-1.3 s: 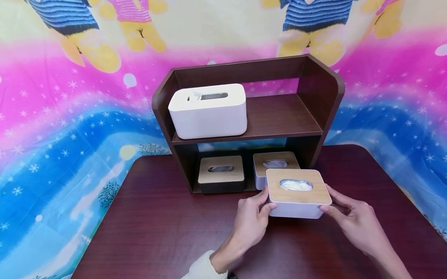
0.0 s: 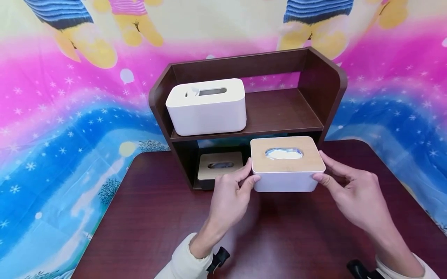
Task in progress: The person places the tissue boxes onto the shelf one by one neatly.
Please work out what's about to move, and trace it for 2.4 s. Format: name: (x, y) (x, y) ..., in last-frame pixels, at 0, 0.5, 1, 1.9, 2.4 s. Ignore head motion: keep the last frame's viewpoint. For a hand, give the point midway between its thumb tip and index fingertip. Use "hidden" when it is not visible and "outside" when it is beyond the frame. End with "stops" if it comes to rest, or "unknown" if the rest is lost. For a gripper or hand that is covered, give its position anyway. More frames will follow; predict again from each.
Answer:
white tissue box with wooden lid: (286, 163) (292, 145) (296, 119) (289, 99) (287, 101)
left hand: (260, 167) (262, 147) (264, 120) (264, 98) (265, 98)
right hand: (319, 163) (329, 143) (335, 113) (325, 87) (322, 88)

